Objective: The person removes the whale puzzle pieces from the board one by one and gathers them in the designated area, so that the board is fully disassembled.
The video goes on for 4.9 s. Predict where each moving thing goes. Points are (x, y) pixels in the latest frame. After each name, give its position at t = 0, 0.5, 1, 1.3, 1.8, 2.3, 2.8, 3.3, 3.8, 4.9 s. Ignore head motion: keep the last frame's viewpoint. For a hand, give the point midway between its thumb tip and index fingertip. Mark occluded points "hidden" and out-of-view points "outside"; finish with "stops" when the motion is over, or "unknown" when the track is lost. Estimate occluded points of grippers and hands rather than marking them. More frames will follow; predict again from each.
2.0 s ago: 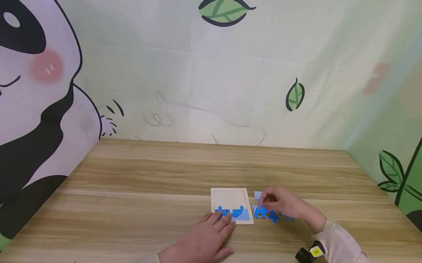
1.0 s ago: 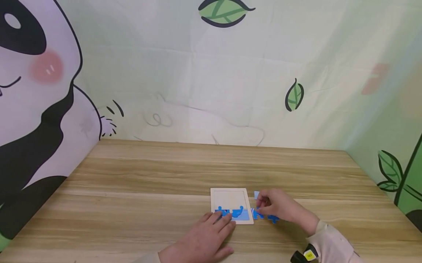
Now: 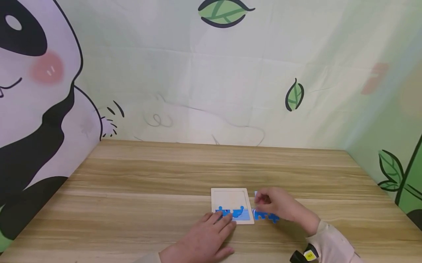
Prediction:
light blue corner puzzle piece: (243, 214) (243, 214) (243, 214) (242, 214) (241, 214) (242, 212) (245, 211) (253, 205) (263, 204) (287, 221)
right hand: (249, 200) (243, 201) (239, 203) (238, 204) (238, 204) (238, 203) (240, 200) (247, 194) (258, 194) (277, 207)

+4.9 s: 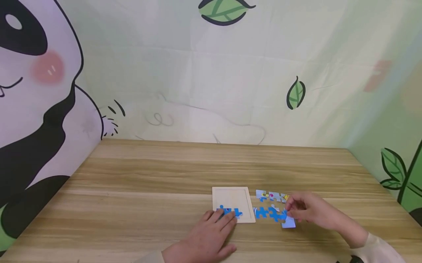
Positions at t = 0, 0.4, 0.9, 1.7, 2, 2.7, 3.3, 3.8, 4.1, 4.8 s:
light blue corner puzzle piece: (288, 220) (293, 224) (296, 227) (296, 230) stops
right hand: (278, 206) (282, 209) (284, 213) (280, 209) (272, 204) (256, 200) (241, 202) (237, 206) stops

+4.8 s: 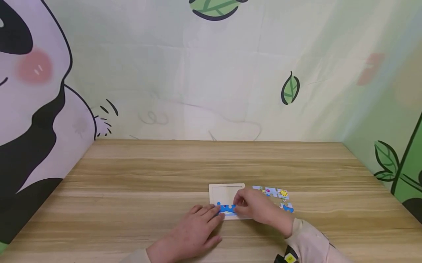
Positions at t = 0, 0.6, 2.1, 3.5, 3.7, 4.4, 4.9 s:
blue and white whale belly puzzle piece: (229, 210) (229, 210) (248, 202) (270, 220) (272, 223) (275, 225) (275, 226)
right hand: (231, 201) (230, 201) (246, 191) (266, 207) (267, 209) (269, 212) (267, 209)

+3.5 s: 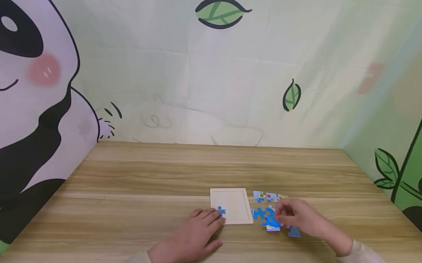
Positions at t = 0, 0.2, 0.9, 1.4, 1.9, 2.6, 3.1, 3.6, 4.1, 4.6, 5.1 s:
blue and white whale belly puzzle piece: (272, 224) (274, 228) (276, 230) stops
left hand: (222, 221) (222, 221) (222, 221) (222, 222) (222, 222) (218, 216) (214, 212) stops
right hand: (267, 211) (268, 214) (270, 217) (269, 213) (256, 203) (241, 199) (231, 200) (222, 202) stops

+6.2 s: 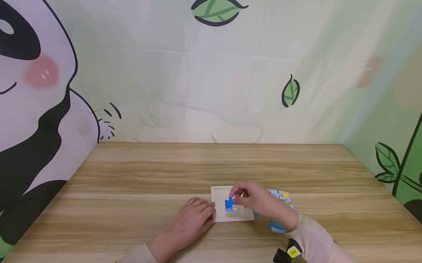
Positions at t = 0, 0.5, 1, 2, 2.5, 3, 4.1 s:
blue corner puzzle piece with yellow spot: (230, 205) (240, 202) (249, 209) (260, 226) (260, 228) stops
right hand: (228, 195) (237, 193) (245, 196) (255, 212) stops

